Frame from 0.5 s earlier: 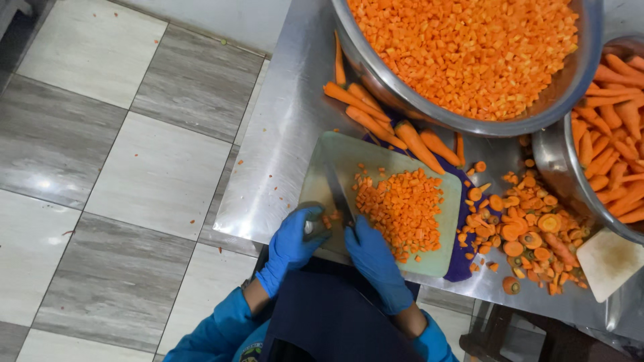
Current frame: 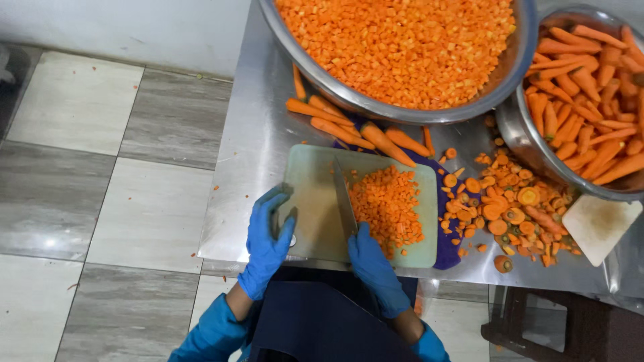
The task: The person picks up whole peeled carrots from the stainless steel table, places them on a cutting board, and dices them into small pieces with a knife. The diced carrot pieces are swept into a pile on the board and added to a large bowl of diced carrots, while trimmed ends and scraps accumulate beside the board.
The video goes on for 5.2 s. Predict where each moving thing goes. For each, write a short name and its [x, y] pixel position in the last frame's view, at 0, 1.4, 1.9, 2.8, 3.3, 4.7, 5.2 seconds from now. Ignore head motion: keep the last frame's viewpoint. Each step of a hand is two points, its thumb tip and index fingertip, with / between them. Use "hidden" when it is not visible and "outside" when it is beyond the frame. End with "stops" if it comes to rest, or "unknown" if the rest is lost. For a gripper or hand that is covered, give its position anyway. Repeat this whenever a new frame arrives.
kitchen knife: [345, 203] [449, 240] [464, 246] [303, 185] [312, 178] [307, 191] [299, 196]
peeled carrot: [316, 112] [316, 112] [327, 112] [303, 217] [283, 216] [304, 223] [304, 226]
left hand: [293, 215]/[285, 192] [390, 196]/[390, 168] [342, 119]/[344, 95] [308, 222]/[304, 207] [287, 225]/[283, 206] [308, 233]/[304, 212] [308, 235]/[302, 213]
right hand: [345, 235]/[351, 222] [440, 268]/[441, 258] [449, 261]/[459, 246] [318, 219]/[319, 195] [328, 209]/[331, 203] [329, 235]/[330, 211] [325, 242]/[323, 216]

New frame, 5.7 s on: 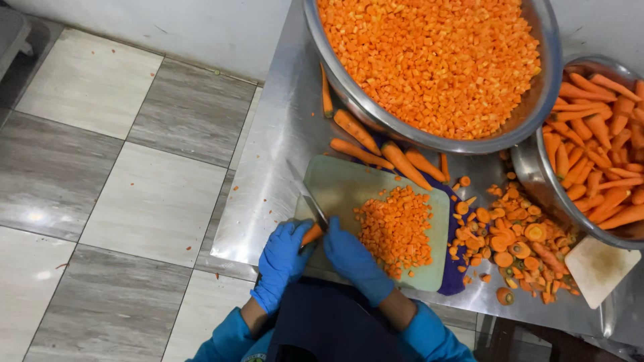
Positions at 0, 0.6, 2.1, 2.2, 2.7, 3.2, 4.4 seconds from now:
kitchen knife: [311, 201] [481, 229] [328, 213] [327, 214] [323, 215] [321, 215] [324, 210]
peeled carrot: [309, 236] [318, 230] [329, 239] [329, 240] [326, 235] stops
left hand: [315, 244]/[312, 220] [315, 246]/[316, 230] [332, 246]/[329, 229] [332, 247]/[330, 229] [330, 243]/[294, 201] [333, 237]/[301, 194] [326, 237]/[329, 221]
right hand: [325, 235]/[331, 220] [462, 265]/[472, 250] [350, 262]/[351, 234] [349, 262]/[350, 235] [349, 265]/[347, 238] [346, 262]/[344, 237] [338, 249]/[342, 235]

